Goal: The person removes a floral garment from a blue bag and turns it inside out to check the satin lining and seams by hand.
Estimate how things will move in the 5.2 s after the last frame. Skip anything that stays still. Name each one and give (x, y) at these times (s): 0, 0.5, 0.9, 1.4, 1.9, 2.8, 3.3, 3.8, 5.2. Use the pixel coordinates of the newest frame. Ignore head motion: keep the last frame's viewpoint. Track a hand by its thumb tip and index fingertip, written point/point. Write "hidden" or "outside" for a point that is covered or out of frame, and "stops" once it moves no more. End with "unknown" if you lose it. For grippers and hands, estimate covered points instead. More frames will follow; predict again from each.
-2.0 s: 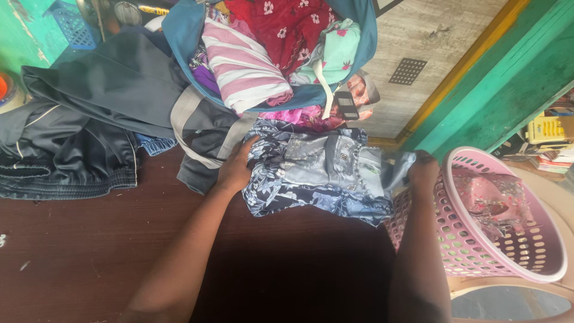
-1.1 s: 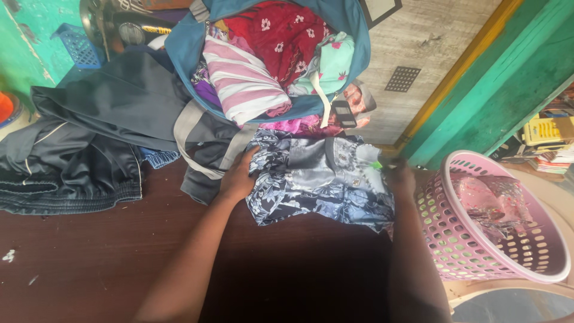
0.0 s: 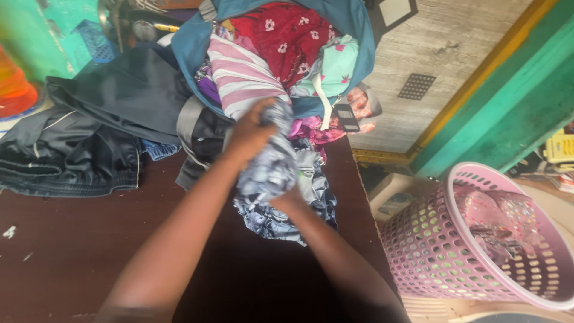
navy and grey floral garment: (280, 175) (295, 185) (301, 176) (318, 173) (507, 140) (487, 216) (450, 202) stops
pink-orange floral garment with satin lining: (359, 108) (359, 108) (359, 108) (359, 108) (359, 108) (359, 108) (349, 113) (346, 131) (239, 167)
left hand: (273, 130)/(274, 101) (284, 176)/(281, 150) (294, 197)/(293, 168) (301, 190)/(303, 168) (307, 214)/(317, 196) (303, 208)/(306, 206) (299, 207)/(304, 203) (294, 205)/(300, 203) (178, 148)/(194, 145)
right hand: (257, 181)/(259, 163) (331, 149)/(327, 159) (302, 156)/(297, 153) (306, 159)/(311, 153) (538, 157)/outside (474, 176)/(472, 171) (321, 133)/(323, 120) (354, 116)/(358, 116) (281, 179)/(278, 156)

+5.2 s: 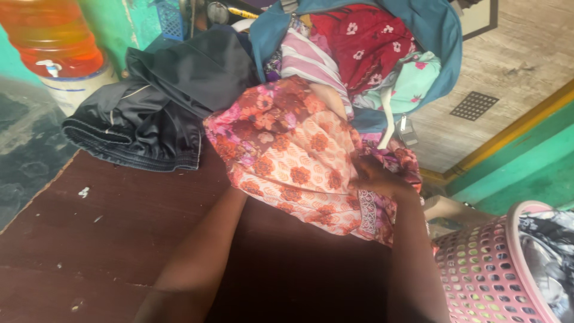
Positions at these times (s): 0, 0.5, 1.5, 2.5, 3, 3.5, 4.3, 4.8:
pink-orange floral garment with satin lining: (309, 161) (320, 159) (328, 177) (354, 159) (340, 170) (338, 177) (330, 188) (334, 185)
left hand: (258, 131)/(272, 131) (241, 125)/(256, 124) (226, 87)/(271, 103) (369, 209)/(391, 204) (332, 144)/(330, 138) (318, 126)/(321, 122) (310, 149)/(303, 142) (303, 142)/(300, 143)
right hand: (351, 184)/(351, 159) (388, 178)/(389, 171) (431, 137)/(421, 137) (389, 134)/(384, 131) (405, 135)/(402, 136) (330, 180)/(335, 157) (316, 163)/(319, 152) (300, 180)/(320, 143)

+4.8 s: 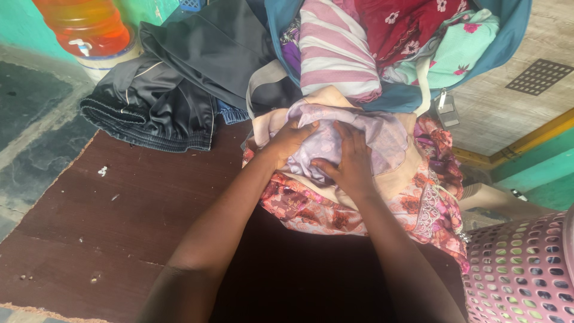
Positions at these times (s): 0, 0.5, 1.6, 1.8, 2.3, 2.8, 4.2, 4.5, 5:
left hand: (317, 122)/(316, 123) (317, 126)/(314, 123) (324, 139)/(315, 121) (325, 140)/(318, 122) (327, 140)/(324, 123) (320, 125)/(321, 107) (346, 172)/(334, 189) (359, 147)/(347, 145) (336, 105)/(326, 118)
right hand: (313, 163)/(336, 123) (313, 164)/(339, 123) (331, 149)/(336, 143) (332, 149)/(338, 145) (331, 149)/(338, 145) (370, 128)/(381, 124) (421, 140)/(425, 134) (409, 139)/(412, 134) (426, 131)/(431, 129)

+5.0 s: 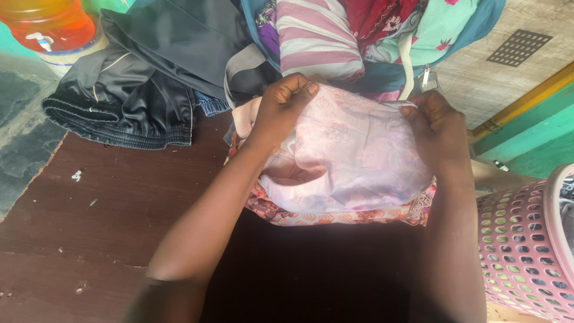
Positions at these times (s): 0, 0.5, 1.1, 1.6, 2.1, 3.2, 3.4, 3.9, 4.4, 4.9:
pink-orange floral garment with satin lining: (341, 157) (345, 160) (345, 159) (346, 159) (333, 160) (332, 159) (332, 160) (336, 150) (348, 145) (342, 197)
left hand: (315, 90)/(307, 104) (321, 94)/(317, 105) (327, 102)/(332, 85) (329, 107)/(334, 88) (362, 148)/(371, 118) (364, 159)/(369, 115) (367, 166)/(363, 139) (239, 66)/(244, 64) (275, 80)/(265, 73) (325, 88)/(326, 110)
right hand: (408, 110)/(412, 107) (414, 114)/(418, 112) (418, 113)/(422, 113) (417, 116)/(422, 115) (375, 133)/(383, 126) (383, 132)/(377, 126) (370, 145)/(371, 133) (298, 220)/(283, 181) (468, 106)/(499, 84) (359, 133)/(371, 92)

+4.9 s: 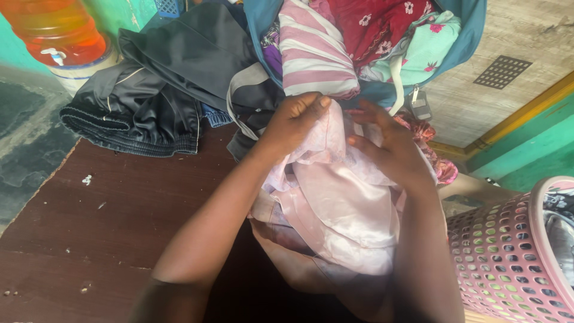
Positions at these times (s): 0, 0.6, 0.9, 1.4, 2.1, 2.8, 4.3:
left hand: (325, 100)/(326, 120) (350, 141)/(346, 136) (347, 132)/(354, 125) (348, 124)/(348, 129) (347, 129)/(347, 131) (337, 118)/(339, 122) (345, 120)/(343, 124)
right hand: (356, 142)/(368, 105) (353, 138)/(354, 125) (369, 123)/(371, 124) (377, 117)/(376, 116) (357, 134)/(353, 113) (346, 123)/(344, 123) (365, 123)/(368, 126)

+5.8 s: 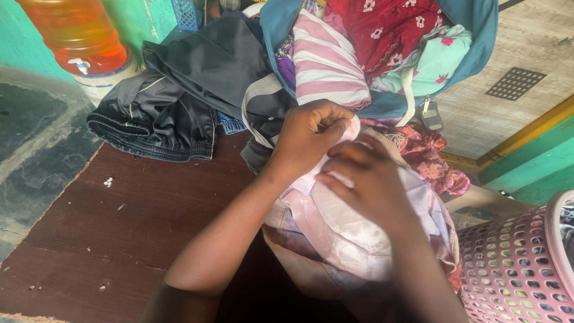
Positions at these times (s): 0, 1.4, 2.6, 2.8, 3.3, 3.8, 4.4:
left hand: (343, 123)/(349, 116) (358, 140)/(359, 140) (362, 140)/(361, 138) (364, 140)/(362, 139) (348, 131)/(349, 130) (360, 137)/(356, 134) (362, 139)/(361, 138)
right hand: (321, 178)/(328, 170) (374, 140)/(376, 134) (374, 142)/(380, 136) (376, 143)/(381, 137) (402, 128)/(404, 125) (372, 135)/(377, 130) (380, 140)/(385, 135)

